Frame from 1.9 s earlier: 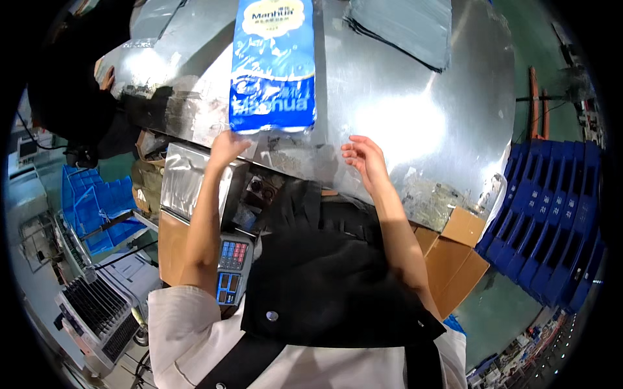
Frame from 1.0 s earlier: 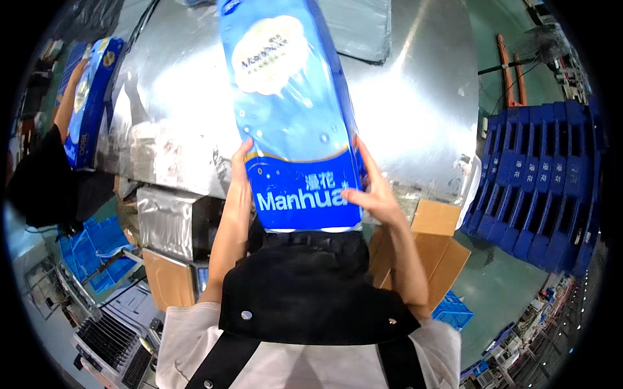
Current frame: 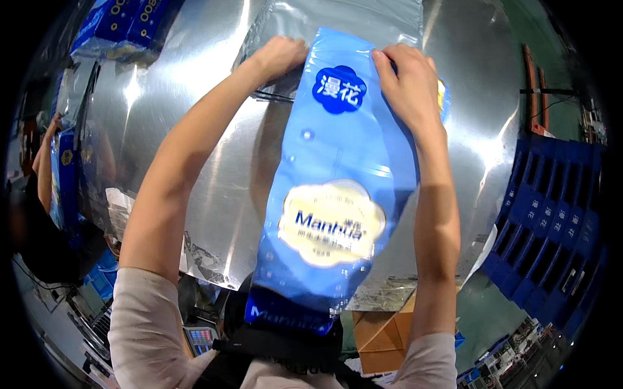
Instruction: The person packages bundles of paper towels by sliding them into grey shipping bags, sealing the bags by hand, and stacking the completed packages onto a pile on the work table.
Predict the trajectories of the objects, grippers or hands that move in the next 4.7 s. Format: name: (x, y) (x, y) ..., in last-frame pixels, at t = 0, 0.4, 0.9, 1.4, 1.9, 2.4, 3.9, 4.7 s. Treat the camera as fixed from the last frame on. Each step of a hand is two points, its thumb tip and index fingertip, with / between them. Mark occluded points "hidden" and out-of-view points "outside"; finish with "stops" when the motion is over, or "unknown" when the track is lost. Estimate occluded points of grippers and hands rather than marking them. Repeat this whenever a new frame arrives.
blue Manhua paper pack: (336, 185) (325, 185) (318, 170) (290, 297) hidden hidden hidden hidden
grey shipping bag: (341, 18) (339, 35) (322, 146) (311, 215) (326, 239) (318, 232) (323, 228) (323, 203)
left hand: (296, 59)/(297, 53) (316, 23)/(306, 23) (277, 52)/(268, 49) (238, 271)/(235, 259) (266, 261)/(264, 260) (259, 254)/(255, 254) (241, 252)/(242, 245) (230, 230)/(243, 225)
right hand: (381, 54)/(384, 62) (365, 31)/(386, 11) (405, 65)/(409, 65) (350, 287)/(349, 279) (368, 265)/(364, 267) (296, 250)/(304, 241) (400, 327)/(403, 320) (399, 255)/(393, 251)

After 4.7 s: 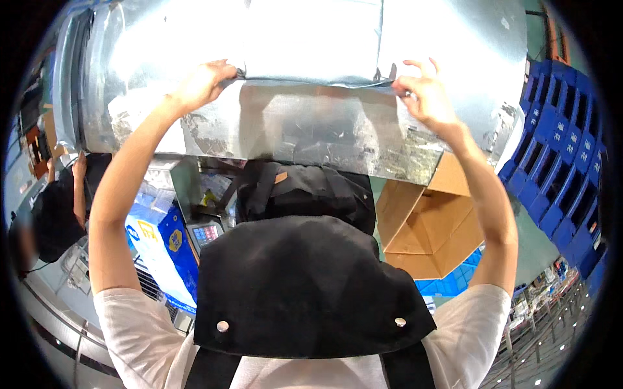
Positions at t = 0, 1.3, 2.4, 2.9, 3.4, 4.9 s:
blue Manhua paper pack: (161, 248) hidden (196, 210) (140, 139) (131, 58) outside
grey shipping bag: (311, 39) (488, 16) outside stops
left hand: (219, 84)/(232, 76) (476, 53)/(448, 7) (194, 289)/(200, 292) (159, 222)/(156, 221) (174, 118)/(165, 113) outside
right hand: (410, 96)/(400, 88) (504, 74)/(520, 78) (269, 57)/(262, 31) (239, 147)/(229, 126) (285, 117)/(294, 102) outside

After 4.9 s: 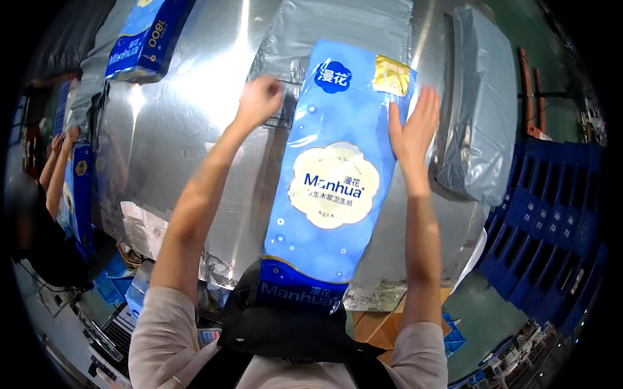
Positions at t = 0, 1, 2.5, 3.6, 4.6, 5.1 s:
grey shipping bag: (336, 24) (356, 51) (329, 213) (325, 218) (333, 208) (335, 180)
left hand: (275, 94)/(277, 89) (284, 55)/(278, 53) (272, 261)/(272, 265) (272, 248)/(268, 243) (255, 242)/(265, 237) (299, 183)/(292, 171)
right hand: (392, 106)/(420, 92) (413, 69)/(413, 65) (350, 273)/(355, 273) (323, 286)/(321, 282) (394, 253)/(393, 251) (388, 183)/(387, 177)

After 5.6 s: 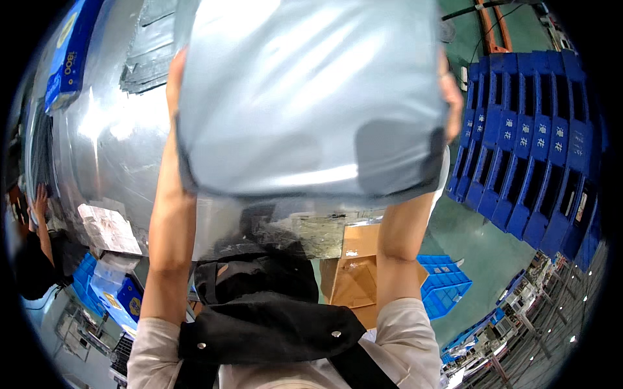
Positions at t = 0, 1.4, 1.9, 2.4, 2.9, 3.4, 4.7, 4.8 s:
blue Manhua paper pack: (119, 292) (119, 292) (93, 206) (92, 245) (100, 351) (105, 322) (160, 80) (169, 102)
grey shipping bag: (311, 92) outside stops
grey shipping bag: hidden outside outside outside outside outside (207, 4) (208, 7)
left hand: (186, 55)/(209, 43) (129, 176)/(110, 169) (89, 263)/(94, 255) (113, 217)/(118, 210) (92, 247)/(101, 231) (132, 246)/(145, 225) (179, 60)/(182, 51) (177, 76)/(181, 59)
right hand: (444, 86)/(416, 36) (371, 118)/(392, 102) (177, 153)/(179, 145) (160, 190)/(162, 189) (119, 236)/(126, 226) (193, 269)/(199, 208) outside outside

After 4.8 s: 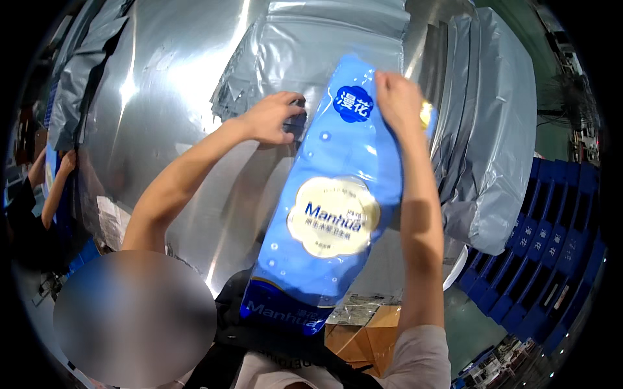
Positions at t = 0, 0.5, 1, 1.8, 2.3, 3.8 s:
blue Manhua paper pack: (336, 194) (309, 219) (321, 198) hidden hidden hidden
grey shipping bag: (316, 44) (343, 33) (358, 47) (299, 180) (317, 158) (306, 231)
left hand: (291, 124)/(301, 107) (302, 63)/(300, 57) (281, 88)/(278, 87) (270, 252)/(273, 248) (255, 264)/(249, 264) (224, 273)/(219, 260)
right hand: (383, 70)/(389, 79) (340, 91)/(350, 91) (405, 112)/(410, 108) (297, 289)/(300, 283) (322, 278)/(331, 278) (366, 319)/(362, 311)

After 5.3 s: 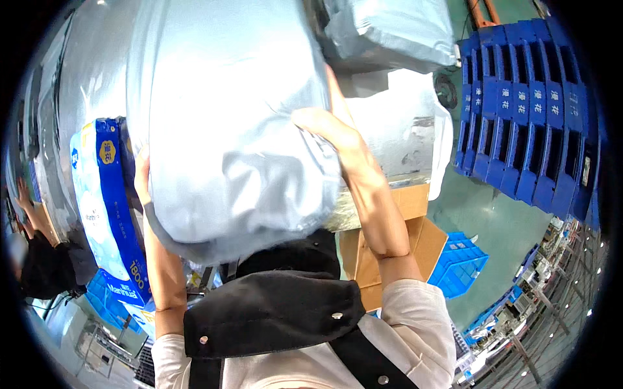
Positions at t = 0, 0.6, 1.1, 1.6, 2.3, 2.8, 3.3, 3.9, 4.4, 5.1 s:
blue Manhua paper pack: (105, 209) (105, 209) (105, 209) (113, 194) (93, 165) (207, 117) (231, 106) (241, 106) (235, 117) (266, 112)
grey shipping bag: (234, 122) (426, 8) outside outside stops
grey shipping bag: outside outside outside outside outside outside outside (176, 40) outside outside
left hand: (147, 148)/(169, 130) outside outside (103, 284)/(102, 282) (75, 229)/(89, 209) (196, 226)/(195, 206) (158, 23)/(159, 29) (170, 67)/(151, 52) (205, 26)/(205, 24) (192, 56)/(191, 46)
right hand: (299, 115)/(312, 55) (522, 63)/(485, 39) (511, 15)/(505, 2) (208, 194)/(211, 182) (97, 200)/(104, 182) (253, 214)/(265, 183) outside outside (215, 13)/(223, 6) (316, 20)/(314, 21)

